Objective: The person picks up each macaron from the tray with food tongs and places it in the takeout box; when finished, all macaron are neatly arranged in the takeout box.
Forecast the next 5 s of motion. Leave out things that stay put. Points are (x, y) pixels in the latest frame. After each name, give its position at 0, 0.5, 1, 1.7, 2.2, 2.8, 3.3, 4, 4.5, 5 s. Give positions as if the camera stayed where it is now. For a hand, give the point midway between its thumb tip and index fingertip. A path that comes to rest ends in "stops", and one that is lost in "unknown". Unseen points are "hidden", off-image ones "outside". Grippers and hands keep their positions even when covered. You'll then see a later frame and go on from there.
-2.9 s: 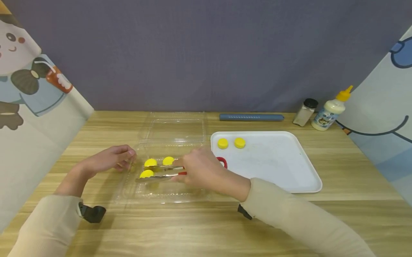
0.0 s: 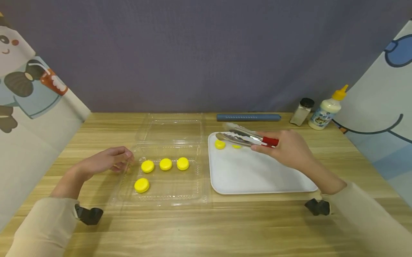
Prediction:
metal tongs with red handles: (264, 142) (275, 142) (272, 146) (270, 148) (270, 144) (248, 147) (218, 157) (199, 168) (192, 172) (191, 173)
yellow macaron: (237, 145) (237, 145) (237, 145) (237, 142) (236, 136) (208, 142) (178, 159) (163, 175) (160, 179) (161, 183)
right hand: (256, 142) (268, 143) (266, 146) (264, 149) (264, 145) (240, 149) (210, 161) (190, 173) (186, 177) (185, 180)

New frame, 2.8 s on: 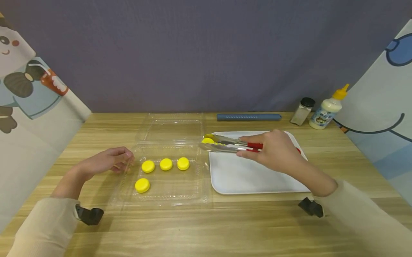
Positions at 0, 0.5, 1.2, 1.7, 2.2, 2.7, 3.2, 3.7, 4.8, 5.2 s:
metal tongs with red handles: (248, 147) (218, 157) (200, 168) (193, 172) (191, 174) (203, 164) (225, 150) (249, 140) (256, 144) (254, 145)
yellow macaron: (209, 142) (179, 159) (164, 175) (160, 180) (161, 183) stops
right hand: (240, 149) (210, 161) (191, 173) (186, 177) (186, 180) (194, 167) (218, 151) (240, 141) (250, 146) (247, 147)

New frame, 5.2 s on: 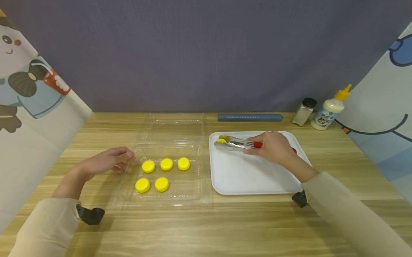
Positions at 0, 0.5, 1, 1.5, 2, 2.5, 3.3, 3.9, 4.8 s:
metal tongs with red handles: (255, 145) (254, 145) (257, 142) (250, 146) (231, 160) (218, 167) (210, 171) (216, 168) (250, 150)
yellow macaron: (221, 143) (221, 142) (222, 136) (208, 142) (188, 160) (179, 173) (179, 181) (183, 183) (183, 183)
right hand: (248, 147) (248, 146) (250, 143) (241, 148) (222, 163) (211, 171) (206, 178) (209, 172) (245, 149)

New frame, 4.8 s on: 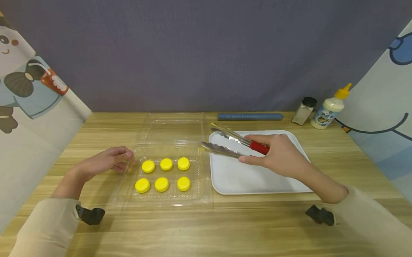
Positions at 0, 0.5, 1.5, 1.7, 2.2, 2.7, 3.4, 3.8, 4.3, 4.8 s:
metal tongs with red handles: (251, 150) (288, 144) (337, 156) (338, 160) (336, 166) (334, 166) stops
right hand: (245, 149) (286, 139) (341, 152) (342, 158) (336, 167) (338, 160) (338, 156) (322, 138) (269, 126) (229, 128)

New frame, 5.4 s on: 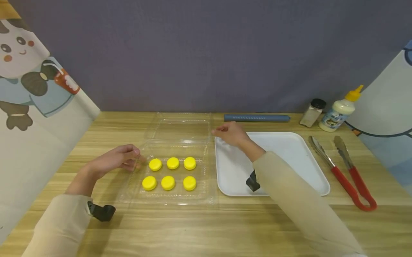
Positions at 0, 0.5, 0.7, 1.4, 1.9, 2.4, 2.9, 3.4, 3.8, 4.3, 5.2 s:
clear plastic hinged takeout box: (173, 171) (173, 171) (173, 171) (173, 171) (174, 167) (175, 166) (175, 165) (174, 163) (174, 162) stops
left hand: (141, 156) (141, 156) (141, 156) (140, 156) (142, 151) (143, 153) (142, 154) (141, 150) (142, 149) (142, 149) (132, 150)
right hand: (216, 131) (214, 130) (213, 130) (213, 121) (213, 116) (214, 113) (214, 108) (214, 102) (213, 100) (213, 103) (216, 150)

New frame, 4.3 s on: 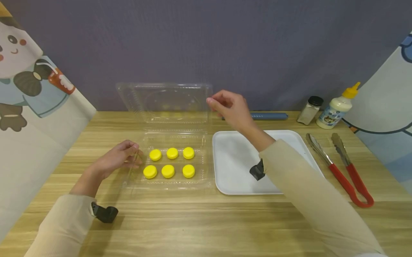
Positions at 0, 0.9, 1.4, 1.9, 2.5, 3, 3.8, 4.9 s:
left hand: (138, 149) (129, 150) unknown
right hand: (210, 102) (214, 149) (214, 170) (214, 173) (214, 171) (213, 172) (211, 188) (210, 191)

